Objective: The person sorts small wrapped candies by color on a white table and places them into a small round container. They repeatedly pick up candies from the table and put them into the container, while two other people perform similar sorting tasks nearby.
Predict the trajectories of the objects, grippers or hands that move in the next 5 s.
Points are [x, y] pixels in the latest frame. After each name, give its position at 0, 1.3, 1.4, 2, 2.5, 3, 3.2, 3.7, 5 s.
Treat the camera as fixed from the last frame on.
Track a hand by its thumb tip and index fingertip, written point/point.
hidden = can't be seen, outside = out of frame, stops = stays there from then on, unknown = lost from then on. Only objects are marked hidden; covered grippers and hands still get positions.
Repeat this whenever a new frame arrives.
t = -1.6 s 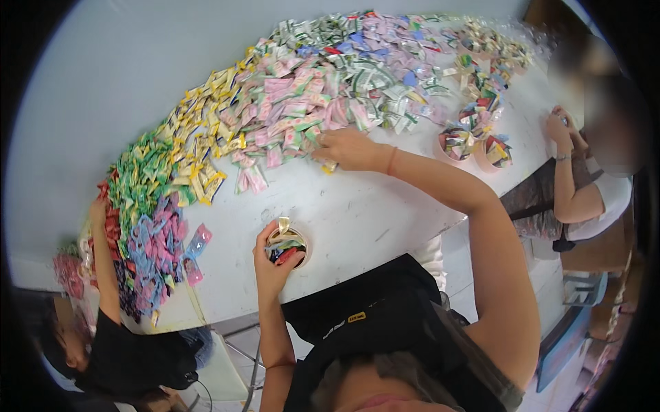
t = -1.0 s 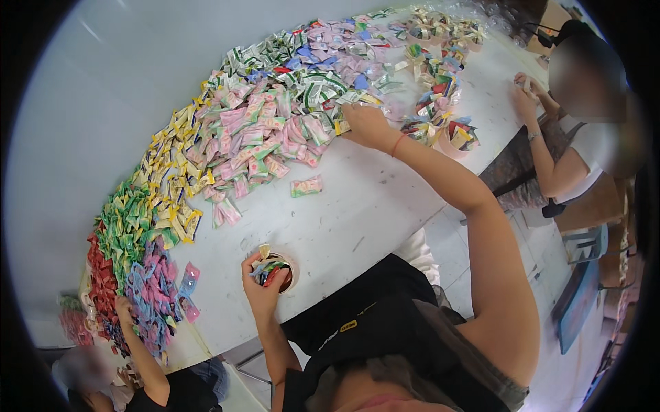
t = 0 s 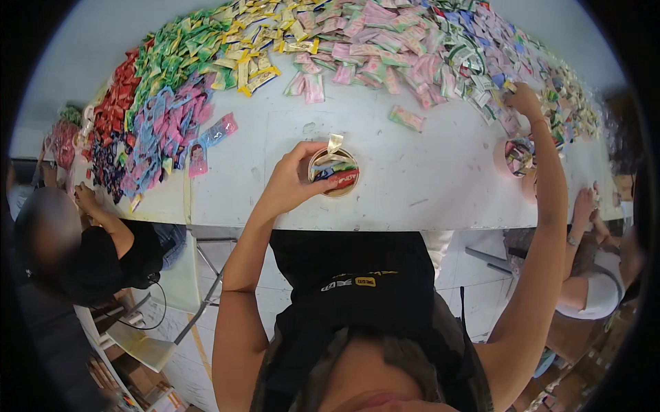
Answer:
small round pink candy cup: [334, 172] [342, 168] [342, 169] [347, 171] [337, 166] [345, 170] [344, 173] [333, 171] [502, 164]
yellow wrapped candy: [508, 89] [364, 207] [360, 212] [431, 169] [343, 194] [377, 173] [375, 192] [357, 169] hidden
pink and green wrapped candy: hidden hidden hidden [400, 170] [367, 172] [340, 175] [338, 182] [330, 182] hidden
left hand: [335, 185]/[331, 146] [336, 182]/[335, 146] [336, 183]/[335, 146] [343, 180]/[329, 155] [338, 185]/[329, 148] [334, 190]/[329, 183] [329, 190]/[332, 181] [316, 190]/[320, 182] [218, 182]/[192, 159]
right hand: [507, 96]/[514, 87] [368, 191]/[350, 184] [365, 193]/[344, 188] [406, 146]/[403, 146] [316, 192]/[339, 181] [366, 167]/[360, 154] [350, 211]/[363, 181] [337, 187]/[357, 167] [513, 173]/[518, 162]

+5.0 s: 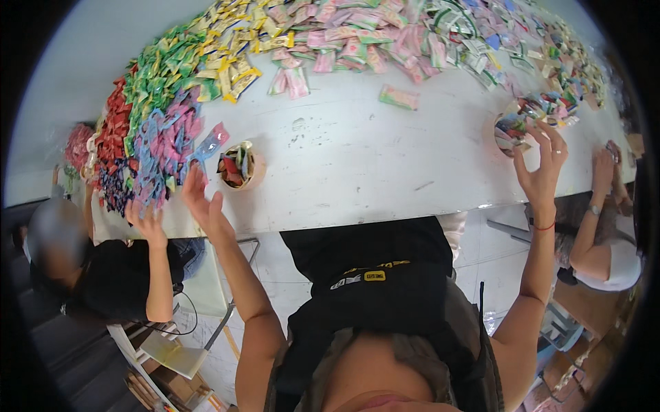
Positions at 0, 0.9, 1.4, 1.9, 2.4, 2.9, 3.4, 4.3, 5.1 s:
small round pink candy cup: [240, 168] [281, 171] [291, 171] [300, 177] [315, 163] [317, 162] [322, 162] stops
yellow wrapped candy: hidden [237, 87] [248, 104] [308, 177] [324, 160] [322, 139] [337, 150] [331, 138] [333, 157]
left hand: [220, 190]/[191, 172] [292, 173]/[278, 150] [296, 168]/[278, 152] [311, 182]/[296, 150] [323, 162]/[307, 142] [329, 184]/[310, 134] [328, 168]/[312, 137] [343, 182]/[313, 130] [348, 184]/[314, 125]
right hand: [525, 144]/[529, 130] [300, 181]/[298, 178] [252, 110]/[258, 97] [330, 196]/[314, 173] [460, 36]/[435, 23] [341, 170]/[323, 167] [496, 34]/[491, 28] [356, 163]/[340, 164] [361, 153]/[338, 151]

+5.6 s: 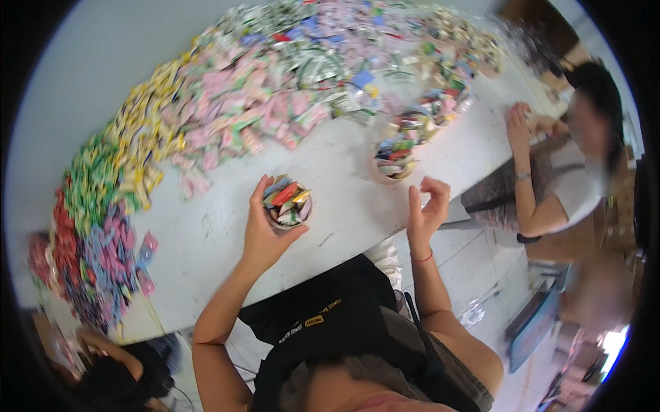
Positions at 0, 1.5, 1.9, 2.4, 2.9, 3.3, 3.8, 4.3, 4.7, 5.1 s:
small round pink candy cup: [393, 162] [467, 113] [468, 93] hidden hidden hidden hidden hidden hidden hidden
small round pink candy cup: [288, 204] [444, 104] [450, 86] hidden hidden hidden hidden hidden hidden hidden
small round pink candy cup: hidden hidden hidden hidden [164, 289] [193, 258] [202, 254] [214, 247] [205, 246] [214, 241]
white and green wrapped candy: hidden hidden hidden hidden [367, 104] [257, 185] [211, 260] [219, 243] hidden hidden
pink and green wrapped candy: hidden hidden hidden hidden hidden hidden hidden [202, 164] [199, 244] [221, 243]
left hand: [308, 231]/[265, 179] [439, 129]/[427, 68] [443, 129]/[434, 81] [248, 312]/[236, 303] [171, 305]/[138, 292] [198, 265]/[179, 244] [209, 262]/[193, 238] [215, 246]/[200, 231] [219, 254]/[197, 230] [220, 246]/[201, 229]
right hand: [410, 188]/[423, 181] [457, 122]/[478, 99] [466, 97]/[491, 93] [380, 92]/[378, 83] [374, 111]/[375, 97] [265, 195]/[246, 184] [215, 248]/[204, 253] [205, 172]/[198, 173] [204, 244]/[201, 244] [169, 172]/[169, 159]

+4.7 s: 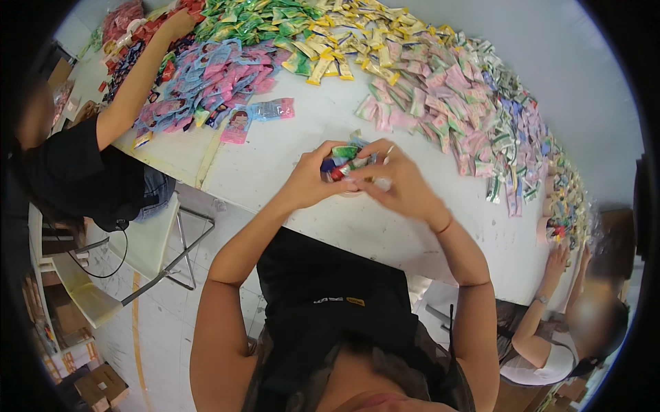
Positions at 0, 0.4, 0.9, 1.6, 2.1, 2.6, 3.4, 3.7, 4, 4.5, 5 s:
small round pink candy cup: [346, 168] [359, 173] [379, 182] [391, 181] [406, 184] [410, 186] [541, 239] stops
pink and green wrapped candy: [359, 164] [362, 179] hidden hidden hidden hidden hidden hidden hidden hidden hidden
yellow wrapped candy: hidden [355, 71] [394, 180] [387, 175] [408, 181] [415, 180] hidden hidden hidden hidden hidden
lilac wrapped candy: hidden hidden hidden [530, 169] [417, 200] [400, 193] hidden hidden hidden hidden hidden
white and green wrapped candy: [494, 188] [494, 188] [494, 188] [494, 188] [494, 188] [494, 188] [494, 188] [494, 188] [497, 191] [460, 207] [418, 174]
left hand: [354, 185]/[351, 150] [359, 181]/[356, 153] [378, 186]/[380, 159] [391, 188]/[388, 160] [404, 191]/[405, 167] [407, 182]/[407, 167] [386, 223]/[392, 214] [358, 226]/[362, 221] [325, 227]/[329, 222] [340, 228]/[344, 223] [344, 262]/[362, 271]
right hand: [363, 168]/[362, 166] [350, 83]/[356, 75] [396, 193]/[399, 187] [528, 168]/[534, 169] [425, 208]/[420, 198] [409, 210]/[405, 203] [516, 229]/[531, 223] [498, 174]/[514, 166] [488, 191]/[499, 178] [459, 210]/[459, 204] [418, 174]/[418, 165]

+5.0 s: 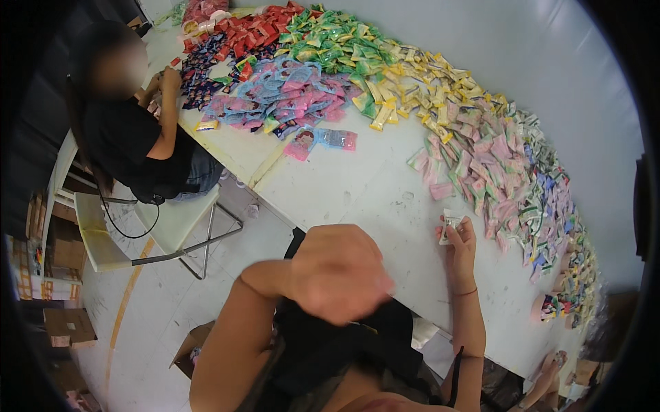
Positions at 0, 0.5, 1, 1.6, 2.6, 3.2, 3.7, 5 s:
small round pink candy cup: hidden hidden hidden hidden hidden [328, 188] [342, 210] [391, 234]
white and green wrapped candy: [450, 227] [455, 229] [448, 236] [449, 234] [449, 233] [438, 243] [401, 255] [393, 230]
left hand: [383, 276]/[397, 285] [447, 316]/[472, 341] [391, 251]/[392, 241] [398, 255]/[402, 247] [393, 252]/[394, 244] [292, 222]/[290, 205] [328, 215]/[357, 189] [391, 239]/[396, 213]
right hand: [449, 227]/[451, 219] [450, 228]/[455, 222] [444, 236]/[446, 229] [446, 235]/[445, 227] [450, 226]/[449, 223] [434, 245]/[438, 236] [395, 260]/[398, 250] [431, 222]/[430, 201]

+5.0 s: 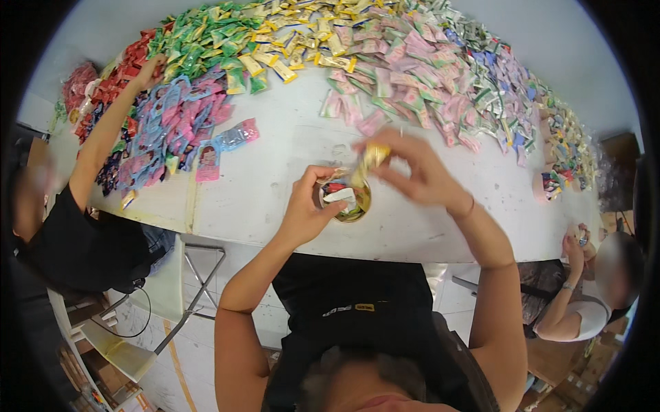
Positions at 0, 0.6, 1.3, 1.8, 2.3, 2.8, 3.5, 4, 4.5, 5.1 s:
small round pink candy cup: [344, 197] [344, 186] [354, 182] [365, 173] [365, 175] [362, 172] [381, 177] [481, 207] [545, 219] [545, 219]
white and green wrapped candy: [339, 197] [340, 188] [351, 182] [360, 177] [363, 179] [357, 175] [372, 176] [478, 210] [546, 221] [546, 221]
yellow wrapped candy: [369, 162] [359, 188] [370, 186] [379, 171] [379, 176] [376, 169] [400, 164] hidden hidden hidden
pink and green wrapped candy: [372, 122] [372, 122] [387, 135] [383, 192] [375, 191] [371, 187] hidden hidden hidden hidden
lilac wrapped candy: hidden hidden hidden hidden hidden [494, 151] [379, 191] hidden hidden hidden
left hand: [345, 203]/[335, 174] [344, 201]/[338, 166] [355, 192]/[349, 159] [368, 188]/[356, 151] [374, 202]/[364, 194] [368, 196]/[357, 194] [364, 192]/[364, 151] [375, 192]/[377, 174] [371, 217]/[374, 206] [327, 247]/[327, 242]
right hand: [372, 170]/[357, 150] [392, 145]/[380, 132] [387, 147]/[387, 133] [393, 201]/[391, 196] [411, 194]/[413, 182] [491, 152]/[489, 145] [393, 191]/[385, 188] [473, 227]/[483, 224] [524, 122]/[530, 112] [506, 184]/[512, 176]

